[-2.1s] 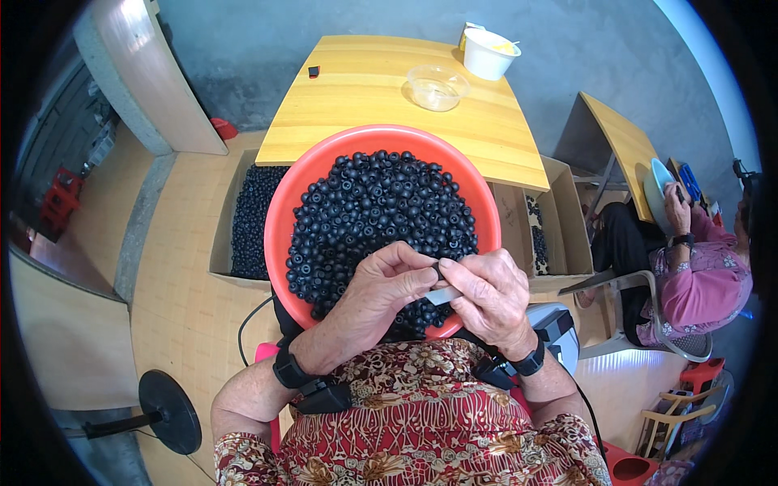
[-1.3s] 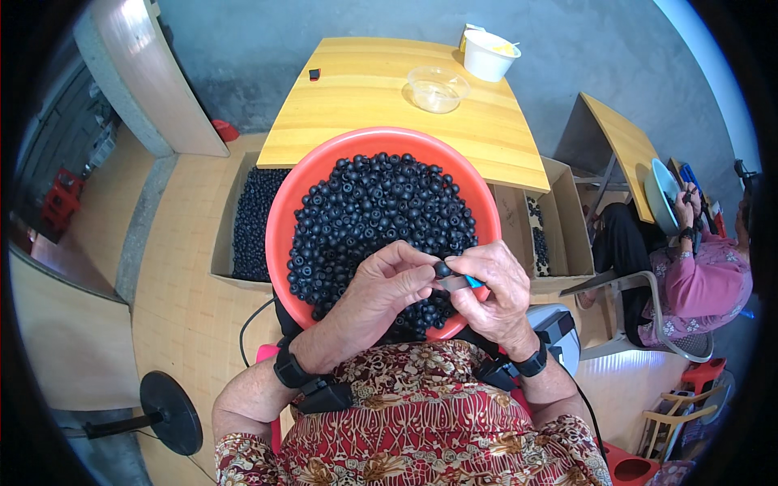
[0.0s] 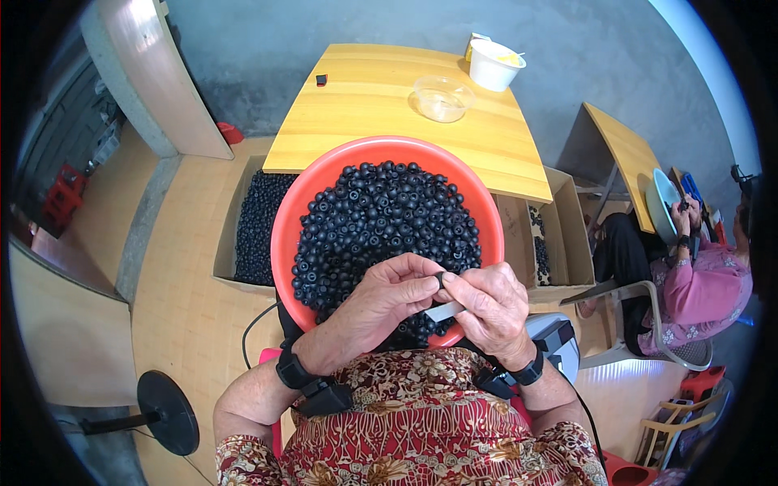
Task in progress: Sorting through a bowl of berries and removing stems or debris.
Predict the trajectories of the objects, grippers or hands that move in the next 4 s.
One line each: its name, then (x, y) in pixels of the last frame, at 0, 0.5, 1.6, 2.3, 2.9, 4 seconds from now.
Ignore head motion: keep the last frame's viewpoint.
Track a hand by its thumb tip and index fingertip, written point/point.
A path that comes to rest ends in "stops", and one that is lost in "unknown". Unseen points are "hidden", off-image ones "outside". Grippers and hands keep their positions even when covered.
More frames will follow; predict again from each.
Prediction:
small knife with a blue handle: (456, 307) (470, 284) (455, 292) (465, 286) (460, 286) (459, 292)
right hand: (455, 304)/(447, 276) (456, 293)/(462, 263) (448, 293)/(446, 271) stops

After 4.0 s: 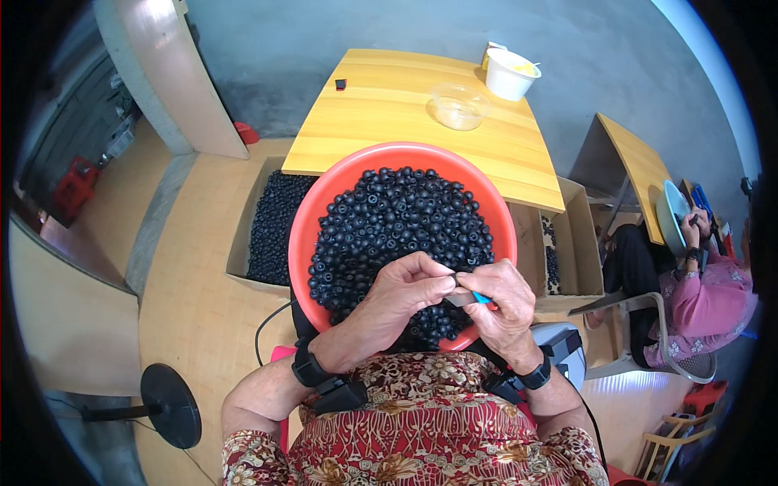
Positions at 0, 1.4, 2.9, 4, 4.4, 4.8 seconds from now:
small knife with a blue handle: (472, 296) (485, 282) (473, 305) (466, 291) (465, 293) (492, 255)
left hand: (445, 281)/(446, 277) (335, 240)/(338, 232) (447, 295)/(451, 276) (440, 296)/(441, 282) (440, 297)/(439, 286) (445, 313)/(446, 296)
right hand: (461, 298)/(460, 277) (467, 282)/(471, 275) (466, 305)/(463, 280) (465, 300)/(469, 281) (463, 301)/(468, 283) (491, 266)/(497, 255)

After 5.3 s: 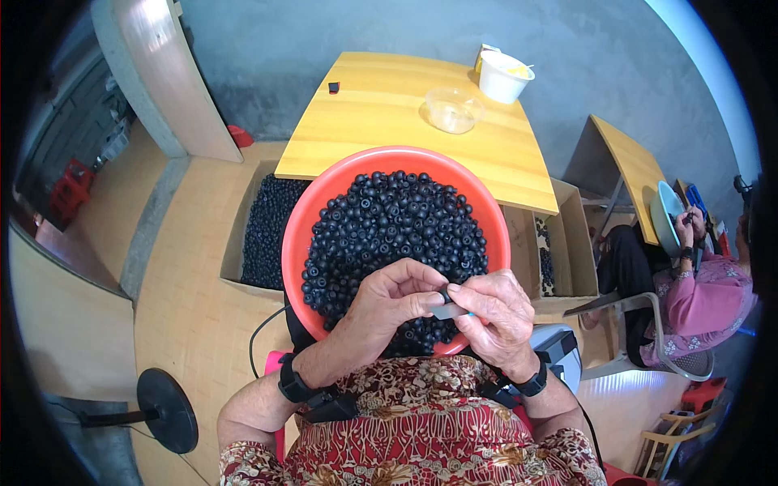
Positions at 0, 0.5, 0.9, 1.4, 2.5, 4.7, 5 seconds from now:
small knife with a blue handle: (459, 310) (460, 317) (457, 297) (456, 296) (471, 295) stops
left hand: (436, 300)/(438, 287) (432, 298)/(436, 286) (429, 290)/(432, 281) (427, 291)/(430, 283) (428, 295)/(432, 289) (359, 209)/(360, 199) (374, 215)/(375, 202)
right hand: (452, 308)/(452, 290) (448, 307)/(455, 299) (450, 305)/(459, 281) (454, 305)/(459, 278) (453, 302)/(463, 274) (463, 289)/(469, 280) (461, 289)/(467, 282)

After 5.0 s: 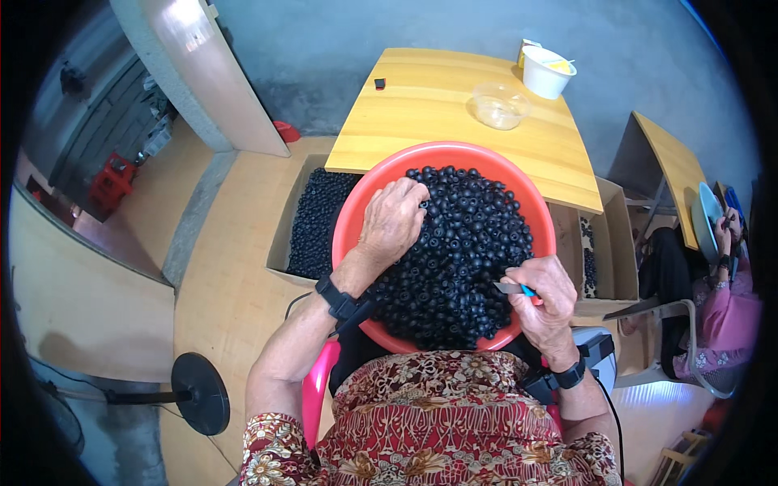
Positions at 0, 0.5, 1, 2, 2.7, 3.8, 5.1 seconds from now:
left hand: (423, 207)/(425, 195) (488, 294)/(490, 273) (490, 282)/(492, 260) (485, 284)/(486, 261) (484, 282)/(485, 270) (487, 289)/(487, 278) (478, 284)/(481, 281)

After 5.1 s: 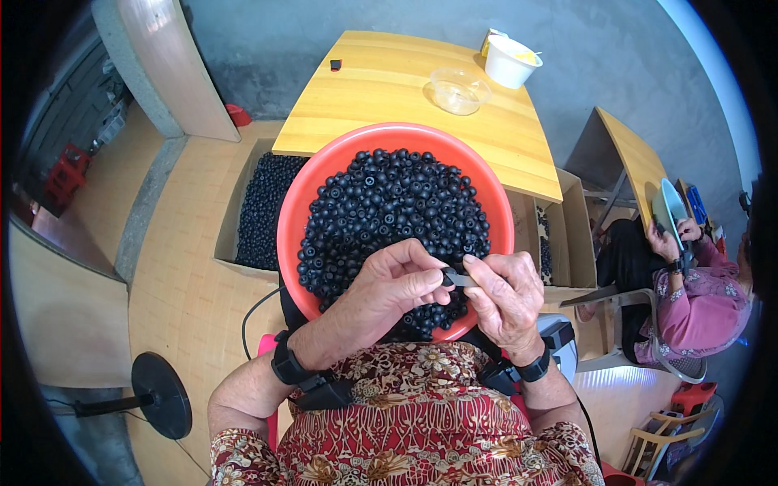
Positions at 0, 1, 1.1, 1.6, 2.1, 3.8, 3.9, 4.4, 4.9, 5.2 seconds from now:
small knife with a blue handle: (469, 282) (473, 304) (473, 306) (472, 304) (472, 302) (462, 262) (469, 260) (476, 262) (480, 283) (487, 289)
left hand: (434, 274)/(437, 271) (442, 283)/(446, 277) (442, 282)/(446, 275) (441, 284)/(442, 273) (441, 283)/(441, 275) (373, 271)/(382, 248) (378, 273)/(388, 257) (374, 247)/(385, 233) (444, 280)/(445, 267) (450, 282)/(454, 274)
right hand: (461, 289)/(468, 259) (463, 299)/(464, 275) (466, 298)/(463, 279) (462, 298)/(460, 278) (464, 295)/(464, 275) (447, 262)/(457, 253) (457, 260)/(467, 252) (461, 264)/(467, 255) (460, 292)/(466, 260) (463, 296)/(469, 270)

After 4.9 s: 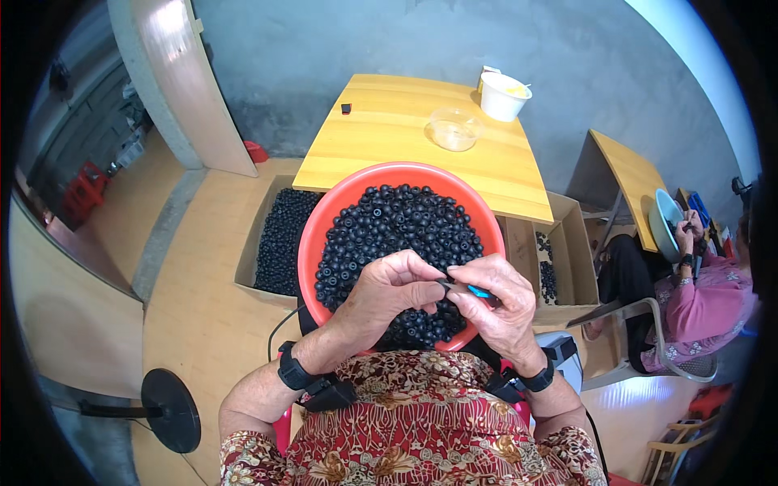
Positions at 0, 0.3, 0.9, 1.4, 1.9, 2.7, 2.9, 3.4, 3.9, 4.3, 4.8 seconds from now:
small knife with a blue handle: (468, 289) (473, 293) (465, 311) (463, 295) (459, 293) (461, 300) (459, 313) (467, 309) (473, 307) (478, 289) (479, 286)
dark round berry: (445, 283) (450, 286) (449, 284) (445, 286) (440, 290) (444, 288) (442, 290) (443, 289) (300, 183) hidden hidden
left hand: (437, 288)/(439, 278) (441, 288)/(445, 282) (439, 288)/(444, 278) (432, 291)/(436, 282) (432, 293)/(435, 288) (430, 290)/(432, 284) (433, 293)/(433, 285) (430, 290)/(432, 283) (297, 192)/(296, 186) (341, 237)/(342, 220) (365, 265)/(370, 254)
right hand: (452, 298)/(454, 270) (454, 301)/(457, 276) (460, 307)/(455, 284) (459, 304)/(462, 277) (458, 295)/(461, 271) (449, 307)/(454, 277) (457, 311)/(449, 286) (459, 308)/(453, 285) (463, 303)/(460, 289) (471, 288)/(469, 276) (471, 286)/(470, 274)

